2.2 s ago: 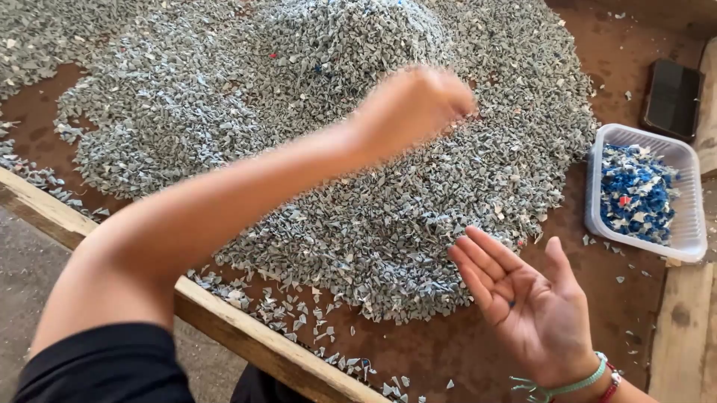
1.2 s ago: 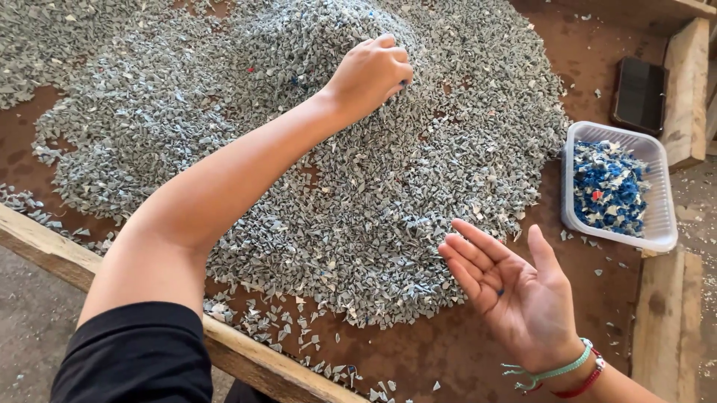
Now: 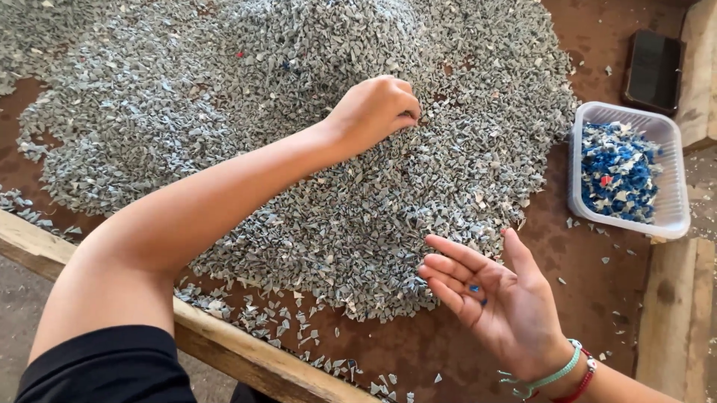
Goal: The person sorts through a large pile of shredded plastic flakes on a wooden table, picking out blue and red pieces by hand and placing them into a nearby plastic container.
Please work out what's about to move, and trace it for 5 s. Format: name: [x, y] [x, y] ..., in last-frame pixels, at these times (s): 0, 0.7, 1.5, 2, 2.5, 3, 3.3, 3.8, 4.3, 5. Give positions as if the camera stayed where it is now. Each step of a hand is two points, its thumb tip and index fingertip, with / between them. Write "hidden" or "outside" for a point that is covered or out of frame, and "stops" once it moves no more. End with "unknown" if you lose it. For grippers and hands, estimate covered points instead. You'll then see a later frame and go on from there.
small handful of blue plastic flakes: [477, 292] [481, 291] [471, 285] [479, 292] [499, 277] [500, 273] [490, 274] [490, 273] [456, 288] [492, 272]
blue plastic flake: [286, 63] [286, 63] [286, 63] [286, 63] [286, 63] [286, 63] [286, 63] [269, 75] hidden hidden
left hand: [417, 124]/[419, 123] [393, 108]/[400, 129] [463, 214]/[471, 211] [458, 217]/[463, 219] [268, 71]/[278, 73] [274, 66]/[280, 69] [251, 52]/[254, 53] [255, 77]/[265, 80] [452, 277]/[450, 272] [311, 82]/[318, 84]
right hand: [508, 228]/[432, 243] [507, 228]/[434, 241] [498, 224]/[423, 238] [506, 233]/[435, 244] [533, 216]/[466, 228] [533, 213]/[468, 223] [518, 216]/[459, 228] [518, 214]/[457, 225] [475, 234]/[429, 242] [536, 214]/[460, 227]

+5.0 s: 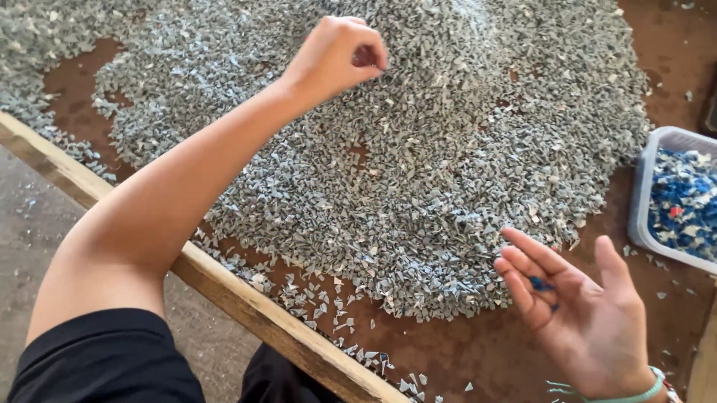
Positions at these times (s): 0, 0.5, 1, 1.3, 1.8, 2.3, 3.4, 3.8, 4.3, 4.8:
small handful of blue plastic flakes: [541, 287] [547, 284] [547, 282] [547, 281] [548, 279] [520, 288] [525, 303] [536, 298] [545, 295] [554, 295]
left hand: [377, 69]/[384, 72] [377, 84]/[383, 77] [360, 70]/[375, 75] [372, 82]/[372, 80] [374, 66]/[374, 75] [439, 131]/[481, 131] [488, 174]/[506, 152] [404, 236]/[447, 234] [456, 185]/[492, 169] [436, 267]/[478, 247]
right hand: [602, 233]/[511, 236] [611, 230]/[521, 232] [610, 230]/[523, 230] [608, 230]/[522, 230] [606, 229]/[524, 229] [562, 239]/[487, 241] [549, 257]/[493, 268] [552, 256]/[511, 269] [564, 252]/[522, 266] [573, 252]/[535, 269]

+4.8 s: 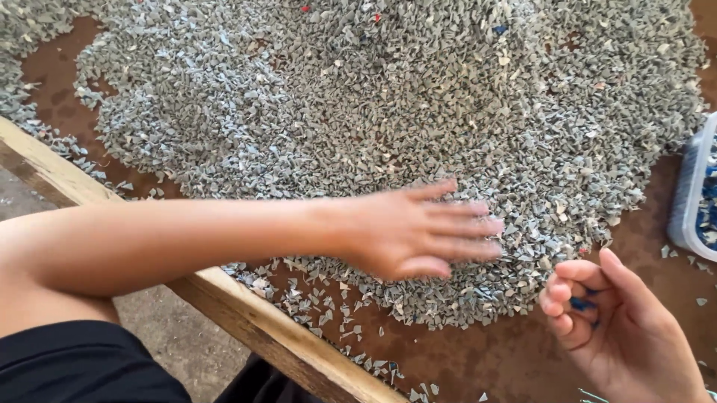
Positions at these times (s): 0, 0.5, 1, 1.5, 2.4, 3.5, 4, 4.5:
small handful of blue plastic flakes: [581, 303] [594, 299] [605, 298] [606, 305] [605, 300] [518, 315] [522, 310] [520, 308]
left hand: [452, 278]/[500, 254] [418, 125]/[445, 86] [434, 275]/[484, 262] [417, 123]/[417, 128] [466, 130]/[468, 130] [492, 94]/[494, 107] [477, 108]/[478, 115] [533, 257]/[515, 257]
right hand: [606, 256]/[561, 273] [624, 252]/[581, 265] [638, 251]/[592, 262] [635, 260]/[589, 271] [638, 251]/[586, 272] [547, 261]/[475, 268] [551, 257]/[478, 261] [547, 255]/[481, 264]

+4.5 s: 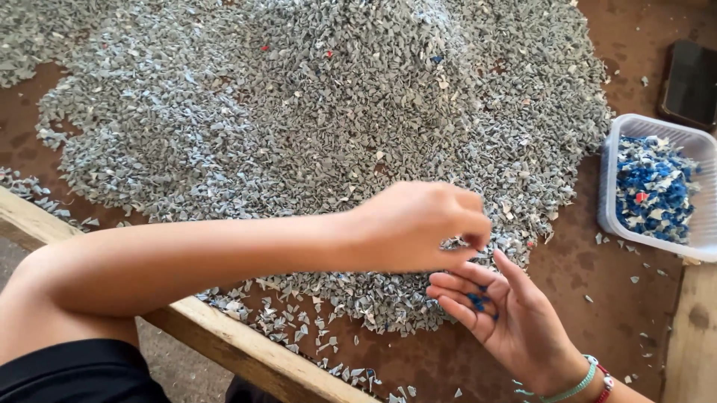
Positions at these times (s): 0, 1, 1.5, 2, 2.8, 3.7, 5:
small handful of blue plastic flakes: [478, 301] [486, 304] [487, 298] [482, 302] [486, 303] [490, 289] hidden
left hand: [477, 250]/[463, 252] [402, 52]/[420, 67] [453, 58]/[458, 59] [484, 281]/[517, 288] [422, 90]/[426, 96] [504, 248]/[509, 251] [92, 118]/[103, 104]
right hand: [494, 250]/[442, 266] [503, 251]/[442, 267] [502, 246]/[443, 260] [506, 247]/[455, 269] [510, 247]/[443, 264] [521, 238]/[457, 253] [384, 113]/[371, 102]

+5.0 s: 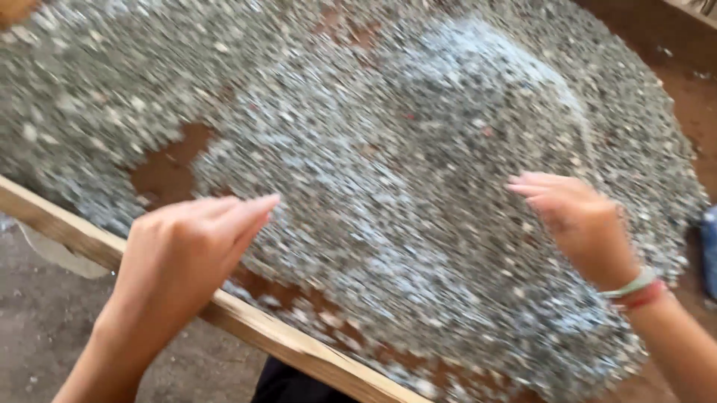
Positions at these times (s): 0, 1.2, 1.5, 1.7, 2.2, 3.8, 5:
right hand: [535, 199]/[517, 186] [353, 165]/[332, 148] [350, 135]/[342, 111] [342, 132]/[335, 116] [378, 106]/[374, 121] [420, 175]/[400, 182] [494, 262]/[479, 244]

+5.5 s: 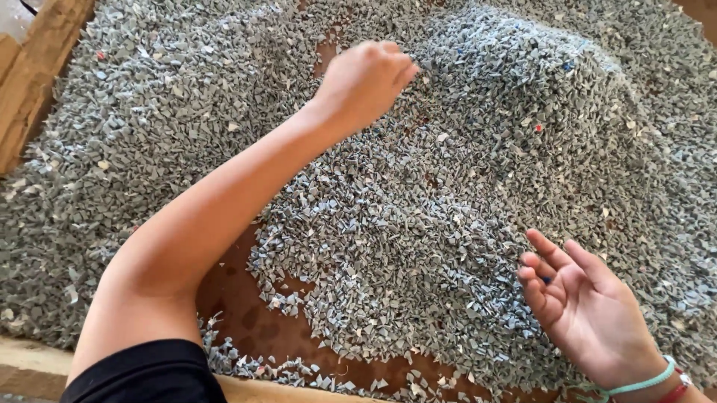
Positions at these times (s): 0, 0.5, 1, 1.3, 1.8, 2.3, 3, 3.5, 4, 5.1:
left hand: [413, 78]/[405, 87] [404, 66]/[400, 34] [398, 32]/outside outside [440, 65]/[443, 61] [437, 63]/[443, 61] [490, 109]/[500, 109] [513, 160]/[562, 159] [440, 18]/outside [396, 90]/[398, 93]
right hand: [568, 244]/[532, 236] [594, 241]/[554, 234] [575, 245]/[536, 241] [587, 244]/[550, 240] [584, 240]/[546, 236] [575, 241]/[538, 237] [552, 245]/[509, 238] [539, 262]/[485, 267] [544, 265]/[493, 271] [559, 262]/[508, 267]

